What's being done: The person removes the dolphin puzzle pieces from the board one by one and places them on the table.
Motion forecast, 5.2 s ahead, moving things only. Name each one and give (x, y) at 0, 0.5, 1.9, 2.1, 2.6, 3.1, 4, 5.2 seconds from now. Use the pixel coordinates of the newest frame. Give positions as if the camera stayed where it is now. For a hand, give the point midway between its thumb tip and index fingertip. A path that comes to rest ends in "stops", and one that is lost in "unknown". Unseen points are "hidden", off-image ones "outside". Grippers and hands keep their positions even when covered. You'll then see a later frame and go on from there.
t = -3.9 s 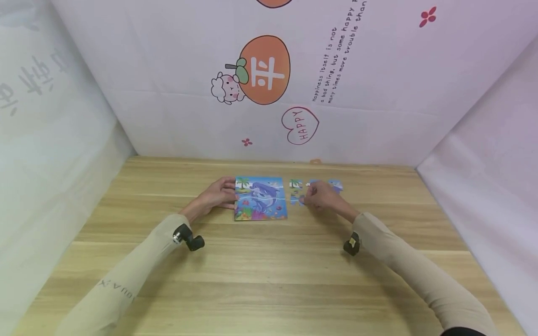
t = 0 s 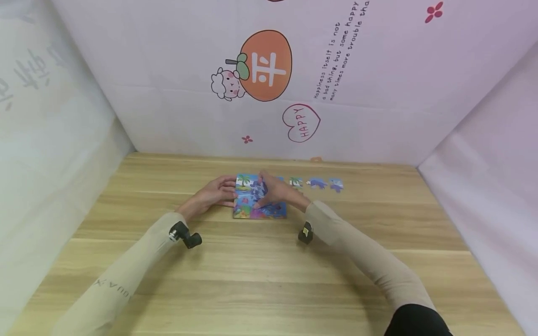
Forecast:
jigsaw piece with dolphin body: (259, 195) (260, 194) (275, 190) (281, 189) (295, 188) (309, 190) (322, 199) (319, 200)
right hand: (262, 195) (266, 191) (285, 185) (290, 184) (303, 183) (316, 183) (330, 193) (329, 197)

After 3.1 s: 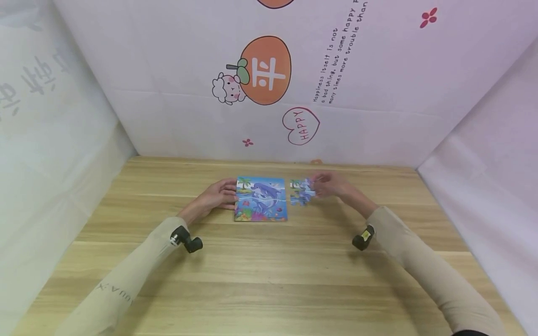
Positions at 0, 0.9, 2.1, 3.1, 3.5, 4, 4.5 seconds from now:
jigsaw piece with dolphin body: (308, 191) (321, 200) stops
right hand: (316, 185) (330, 195) (329, 199) (321, 193) (296, 194) (280, 198) (280, 199)

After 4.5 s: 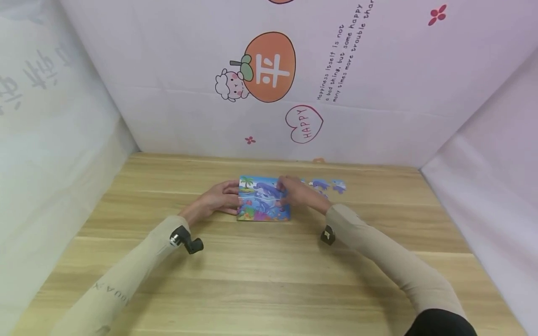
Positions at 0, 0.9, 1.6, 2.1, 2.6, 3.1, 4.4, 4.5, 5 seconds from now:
blue jigsaw edge piece: (281, 198) (281, 198) (281, 198) (282, 194) (299, 190) (317, 189) (345, 198) stops
right hand: (282, 198) (285, 203) (284, 201) (289, 192) (308, 189) (326, 186) (357, 194) (358, 195) (353, 200)

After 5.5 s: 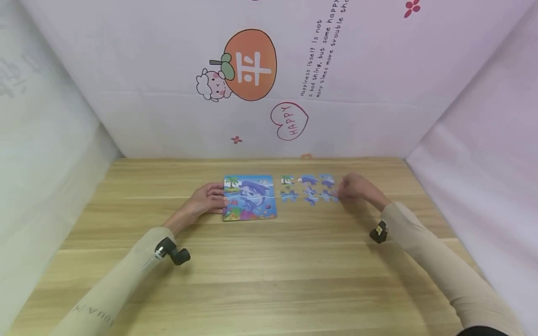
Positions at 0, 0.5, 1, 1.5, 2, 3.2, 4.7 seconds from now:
right hand: (344, 194) (342, 194) (337, 190) (307, 192) (259, 203) (239, 208) (240, 205)

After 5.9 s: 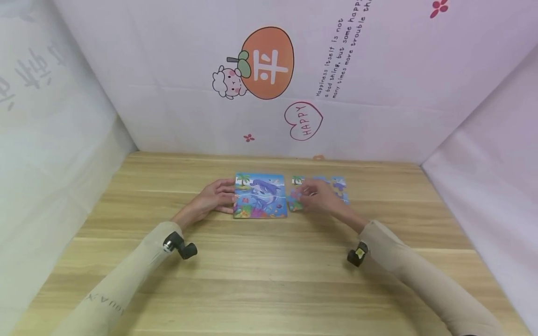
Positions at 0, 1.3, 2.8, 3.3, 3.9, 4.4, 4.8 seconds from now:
jigsaw corner piece with green seaweed: (295, 203) (301, 213) stops
right hand: (302, 198) (312, 211) (300, 203) (277, 200) (258, 205) (260, 209) (262, 212)

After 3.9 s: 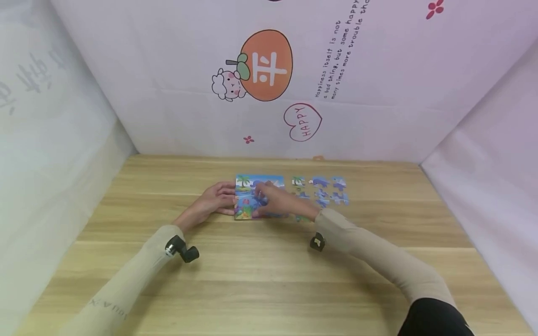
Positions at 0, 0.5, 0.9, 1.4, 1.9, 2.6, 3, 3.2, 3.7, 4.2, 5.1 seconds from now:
jigsaw piece with pink coral: (260, 214) (259, 212) (259, 213) (260, 211) (262, 207) (278, 209) (289, 208) (295, 207) (311, 209) (324, 213) (324, 214)
right hand: (258, 206) (260, 210) (262, 213) (263, 207) (268, 204) (281, 201) (296, 201) (303, 200) (320, 204) (335, 206) (338, 211)

